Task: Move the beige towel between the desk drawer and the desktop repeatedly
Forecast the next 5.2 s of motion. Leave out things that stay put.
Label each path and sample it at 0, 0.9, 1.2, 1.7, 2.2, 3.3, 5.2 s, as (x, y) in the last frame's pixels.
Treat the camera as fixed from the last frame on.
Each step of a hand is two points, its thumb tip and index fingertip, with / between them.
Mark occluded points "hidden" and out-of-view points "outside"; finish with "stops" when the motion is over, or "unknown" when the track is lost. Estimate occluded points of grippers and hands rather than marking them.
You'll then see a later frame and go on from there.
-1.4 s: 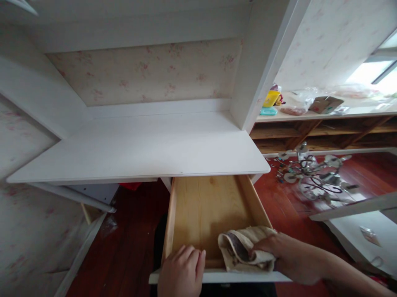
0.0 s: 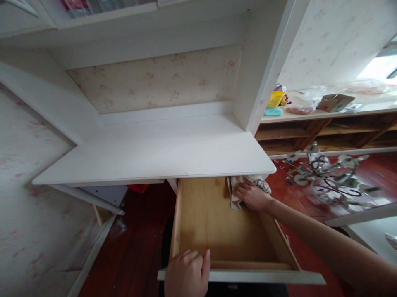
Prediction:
beige patterned towel: (247, 190) (254, 185) (327, 173) (288, 197) (238, 196) (214, 186) hidden
wooden drawer with white front: (226, 231) (226, 223) (223, 203) (216, 184) (211, 185) stops
left hand: (204, 251)/(201, 270) (200, 258)/(193, 237) (194, 214)/(193, 199) (195, 177)/(201, 168) (176, 162)/(177, 157) stops
right hand: (242, 197)/(237, 196) (278, 188)/(268, 170) (332, 169)/(325, 155) (294, 192)/(282, 187) (238, 190)/(236, 189) (215, 178)/(214, 175) unknown

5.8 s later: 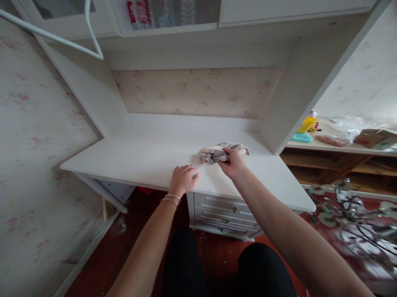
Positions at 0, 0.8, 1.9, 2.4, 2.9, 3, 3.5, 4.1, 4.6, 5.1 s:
beige patterned towel: (220, 153) (205, 156) stops
left hand: (198, 175)/(198, 170) (196, 172)/(196, 170) (186, 170)/(185, 172) stops
right hand: (223, 149)/(223, 144) (254, 176)/(252, 177) (299, 183)/(297, 189) stops

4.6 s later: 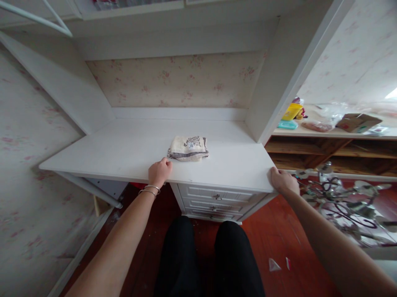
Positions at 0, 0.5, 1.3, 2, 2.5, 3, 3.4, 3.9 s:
wooden drawer with white front: (217, 196) (217, 196) (217, 196) (217, 196) (217, 196) (215, 195) (222, 200) (223, 221)
right hand: (273, 168)/(273, 173) (274, 168)/(273, 174) (273, 168)/(273, 173) (273, 168)/(274, 174) (260, 184)/(259, 179) (215, 199)/(214, 196) (215, 208)/(216, 212) (220, 253)/(218, 260)

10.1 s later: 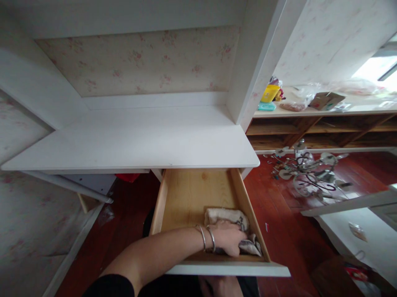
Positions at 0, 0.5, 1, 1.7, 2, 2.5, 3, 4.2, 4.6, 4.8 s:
beige patterned towel: (233, 229) (217, 189) (212, 181) (232, 204) (243, 240) (182, 242) hidden hidden (178, 185) (180, 178)
left hand: (236, 254)/(240, 249) (226, 204)/(227, 196) (216, 180)/(214, 177) (239, 210)/(242, 202) (232, 252)/(243, 254) (171, 242)/(178, 249) unknown

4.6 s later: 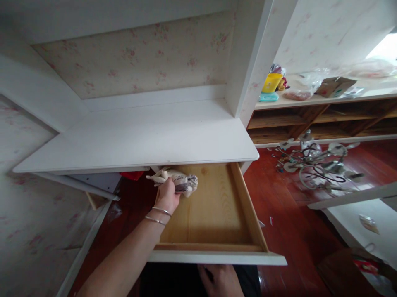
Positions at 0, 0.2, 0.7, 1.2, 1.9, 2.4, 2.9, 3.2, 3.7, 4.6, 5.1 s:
beige patterned towel: (177, 181) (179, 174) (215, 171) (232, 194) (179, 229) (161, 209) (112, 226) (146, 239) (219, 230) (234, 173) (252, 219)
wooden drawer with white front: (208, 216) (207, 217) (205, 217) (205, 217) (207, 218) (207, 217) (207, 217) (206, 211) (200, 205) (201, 207) (198, 202)
left hand: (174, 177)/(171, 173) (178, 169)/(171, 163) (218, 170)/(213, 162) (232, 208)/(238, 205) (166, 241)/(170, 241) (152, 210)/(164, 189) (89, 245)/(103, 222) (128, 263)/(152, 231) (238, 254)/(246, 237) (237, 175)/(243, 168) (247, 238)/(260, 234)

